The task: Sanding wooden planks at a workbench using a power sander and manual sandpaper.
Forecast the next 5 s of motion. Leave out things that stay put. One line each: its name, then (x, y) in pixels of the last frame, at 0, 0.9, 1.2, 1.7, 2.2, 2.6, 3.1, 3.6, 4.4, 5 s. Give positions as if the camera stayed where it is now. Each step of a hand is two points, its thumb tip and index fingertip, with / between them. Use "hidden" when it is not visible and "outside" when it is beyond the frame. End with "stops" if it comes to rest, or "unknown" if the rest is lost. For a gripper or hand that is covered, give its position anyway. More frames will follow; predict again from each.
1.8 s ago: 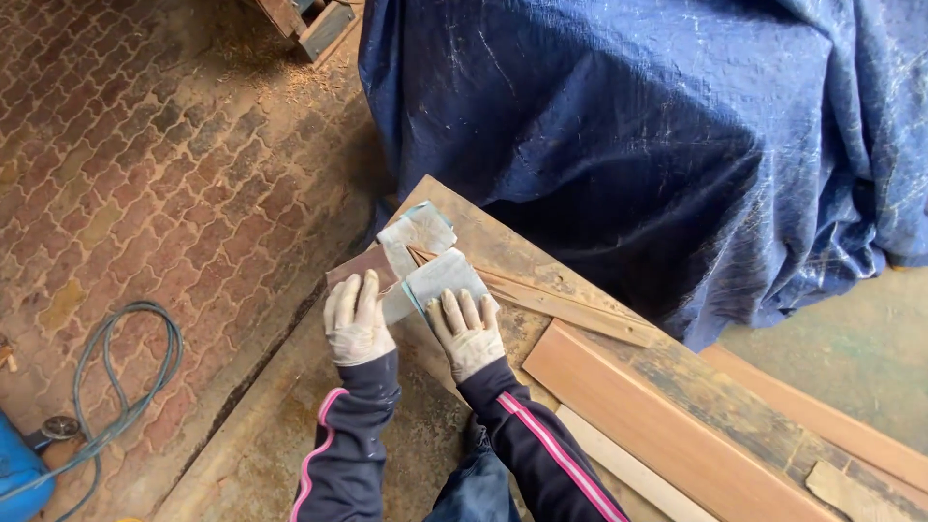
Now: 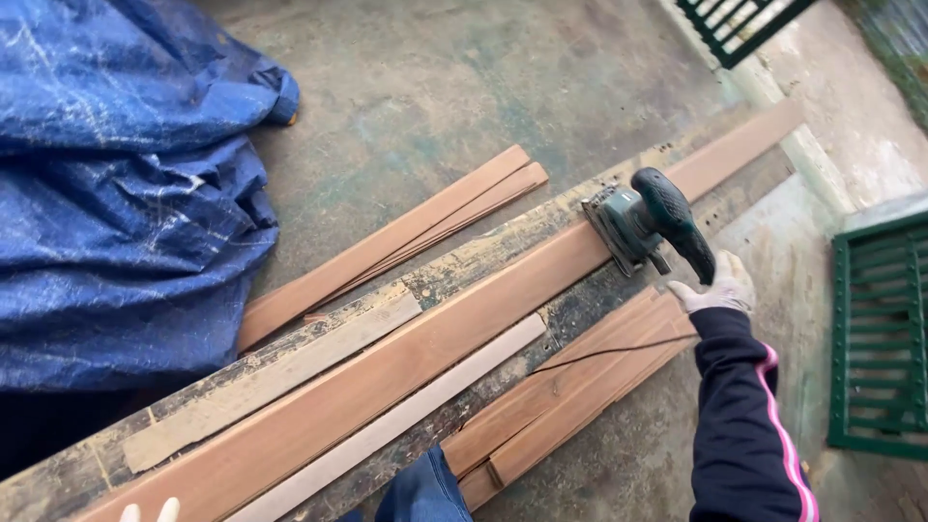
teal power sander: (645, 222) (570, 290) (514, 322) (461, 332) (420, 356) (392, 379) (346, 403) (305, 432) (233, 478) outside
left hand: outside/(188, 488) (284, 489)/(266, 447) (422, 375)/(405, 334) (510, 311)/(468, 284) (459, 335)/(409, 318) (429, 360)/(380, 340) (373, 381)/(327, 365) (324, 413)/(279, 397) (237, 464)/(196, 449) outside/(86, 505)
right hand: (671, 287)/(720, 252) (618, 311)/(621, 296) (577, 328)/(565, 305) (545, 328)/(537, 311) (510, 340)/(502, 323) (482, 359)/(479, 339) (440, 378)/(432, 356) (405, 401)/(395, 375) (335, 436)/(329, 408) (232, 489)/(221, 459)

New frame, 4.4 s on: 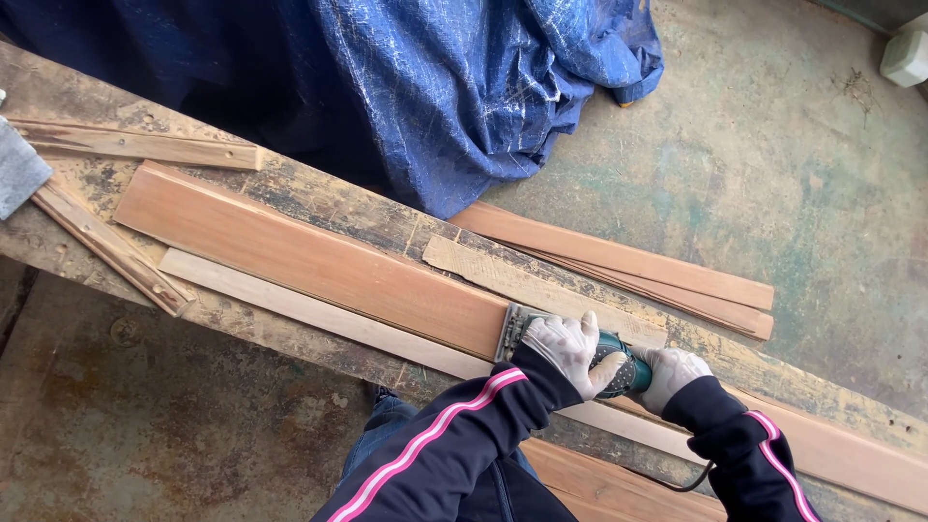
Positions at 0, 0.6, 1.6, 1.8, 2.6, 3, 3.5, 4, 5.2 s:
teal power sander: (574, 351) (511, 323) (457, 319) (444, 312) (366, 274) (346, 264) (293, 236) (237, 207) (221, 219)
left hand: (619, 360)/(584, 315) (549, 327)/(519, 281) (479, 313)/(455, 275) (464, 305)/(441, 277) (374, 262)/(360, 229) (343, 247)/(334, 220) (290, 219)/(286, 190) (232, 187)/(232, 161) (215, 198)/(212, 173)
right hand: (627, 391)/(629, 365) (564, 355)/(562, 325) (509, 356)/(513, 328) (497, 349)/(502, 322) (419, 316)/(427, 286) (395, 307)/(408, 276) (339, 279)/(352, 248) (288, 244)/(306, 228) (281, 257)/(290, 236)

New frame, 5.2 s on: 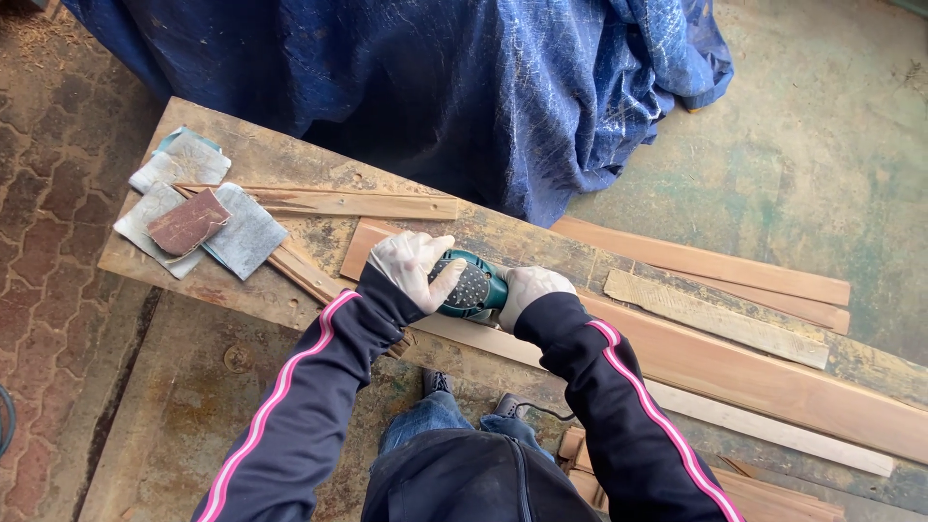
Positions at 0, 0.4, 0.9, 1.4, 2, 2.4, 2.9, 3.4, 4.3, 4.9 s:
teal power sander: (450, 280) (518, 310) (600, 344) (659, 364) (650, 361) (595, 341) (644, 337) (655, 329) (519, 282) (418, 236)
left hand: (462, 265)/(448, 239) (535, 298)/(519, 269) (625, 334)/(599, 314) (703, 363)/(670, 345) (688, 337)/(651, 341) (625, 308)/(594, 314) (675, 306)/(639, 312) (687, 302)/(652, 302) (539, 244)/(514, 255) (429, 193)/(416, 208)
right hand: (502, 311)/(498, 288) (562, 343)/(557, 317) (633, 381)/(631, 352) (692, 402)/(701, 370) (684, 403)/(687, 372) (637, 376)/(634, 348) (678, 374)/(677, 350) (684, 371)/(690, 345) (561, 323)/(566, 295) (459, 271)/(471, 254)

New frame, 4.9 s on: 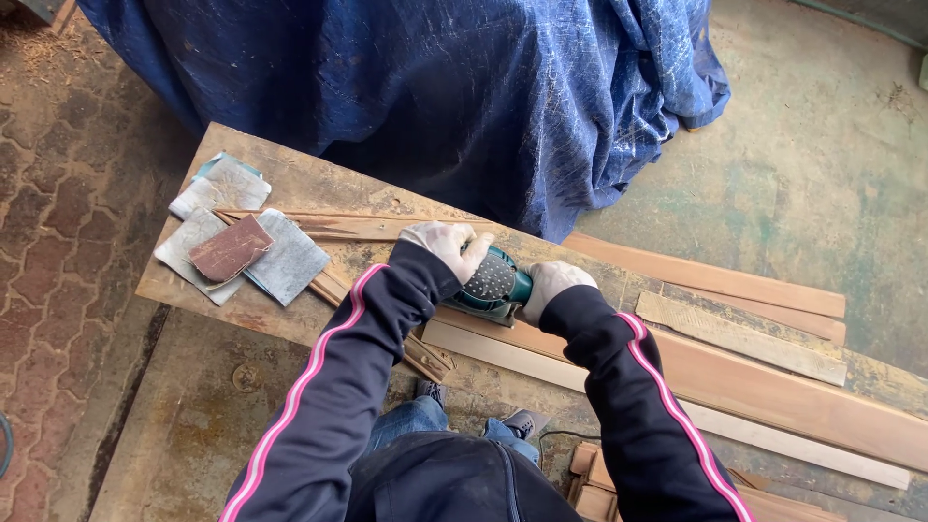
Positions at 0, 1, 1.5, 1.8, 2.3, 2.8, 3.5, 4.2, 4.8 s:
teal power sander: (474, 276) (546, 308) (656, 345) (695, 359) (719, 369) (645, 350) (488, 302) (402, 283) (456, 313)
left hand: (490, 236)/(471, 248) (568, 266)/(543, 275) (690, 308)/(654, 313) (738, 330)/(702, 329) (772, 347)/(734, 348) (682, 324)/(650, 321) (502, 258)/(481, 272) (404, 239)/(392, 248) (463, 270)/(447, 281)
right hand: (515, 309)/(523, 291) (588, 342)/(592, 326) (686, 385)/(690, 360) (725, 402)/(733, 380) (753, 416)/(767, 397) (682, 390)/(694, 366) (533, 337)/(543, 313) (446, 318)/(462, 296) (497, 347)/(506, 320)

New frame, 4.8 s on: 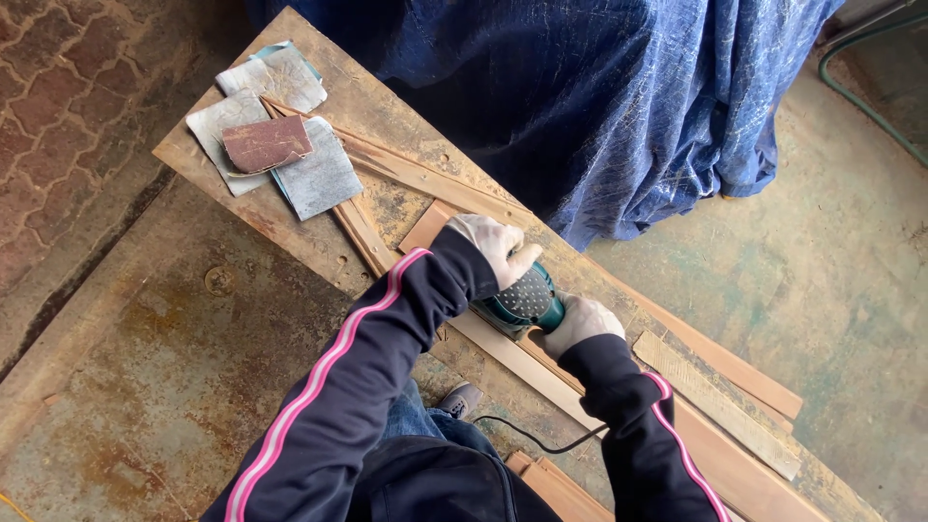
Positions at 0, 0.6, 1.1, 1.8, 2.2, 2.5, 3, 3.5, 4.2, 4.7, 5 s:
teal power sander: (508, 287) (558, 326) (645, 410) (567, 343) (623, 392) (667, 434) (631, 407) (661, 428) (689, 447) (616, 379) (559, 333)
left hand: (539, 246)/(512, 252) (591, 288)/(563, 289) (694, 396)/(660, 387) (608, 312)/(575, 310) (669, 367)/(633, 360) (722, 425)/(687, 414) (682, 396)/(654, 390) (717, 419)/(685, 410) (750, 443)/(715, 437) (654, 359)/(624, 356) (594, 303)/(566, 304)
right hand: (532, 334)/(547, 312) (578, 371)/(593, 348) (657, 456)/(682, 447) (586, 390)/(601, 360) (637, 436)/(657, 421) (682, 481)/(706, 473) (648, 455)/(668, 439) (680, 476)/(698, 460) (709, 496)/(731, 487) (633, 421)/(646, 394) (584, 377)/(593, 352)

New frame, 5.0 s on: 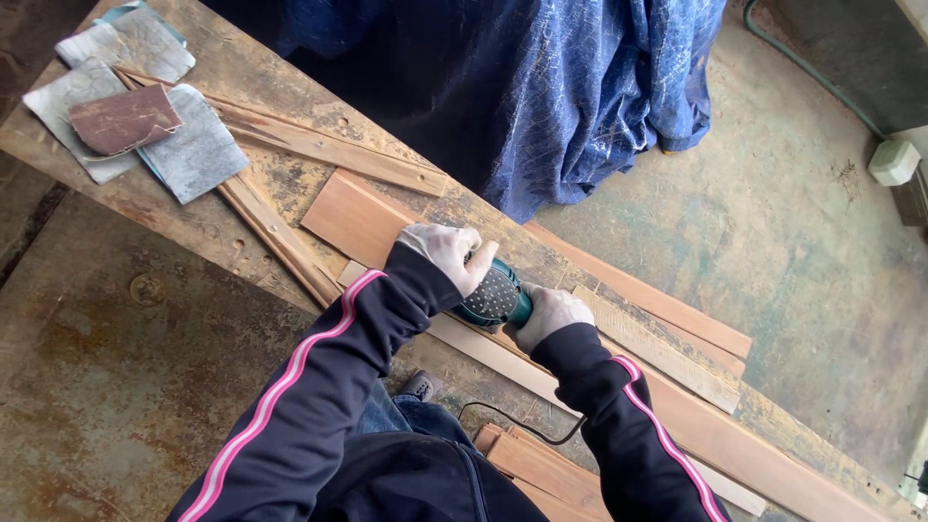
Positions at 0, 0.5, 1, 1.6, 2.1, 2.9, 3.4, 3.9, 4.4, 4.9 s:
teal power sander: (473, 284) (505, 310) (607, 364) (586, 346) (499, 284) (384, 196) (377, 202) (491, 278) (590, 353) (638, 390)
left hand: (497, 245)/(474, 253) (532, 272)/(507, 277) (654, 342)/(624, 338) (625, 317)/(597, 318) (526, 243)/(503, 250) (401, 153)/(393, 161) unknown
right hand: (507, 326)/(516, 301) (534, 353)/(541, 322) (626, 407)/(642, 389) (610, 390)/(626, 370) (530, 330)/(543, 304) (428, 249)/(437, 230) (398, 239)/(400, 230) (524, 333)/(523, 321) (615, 401)/(611, 390) (657, 439)/(656, 425)

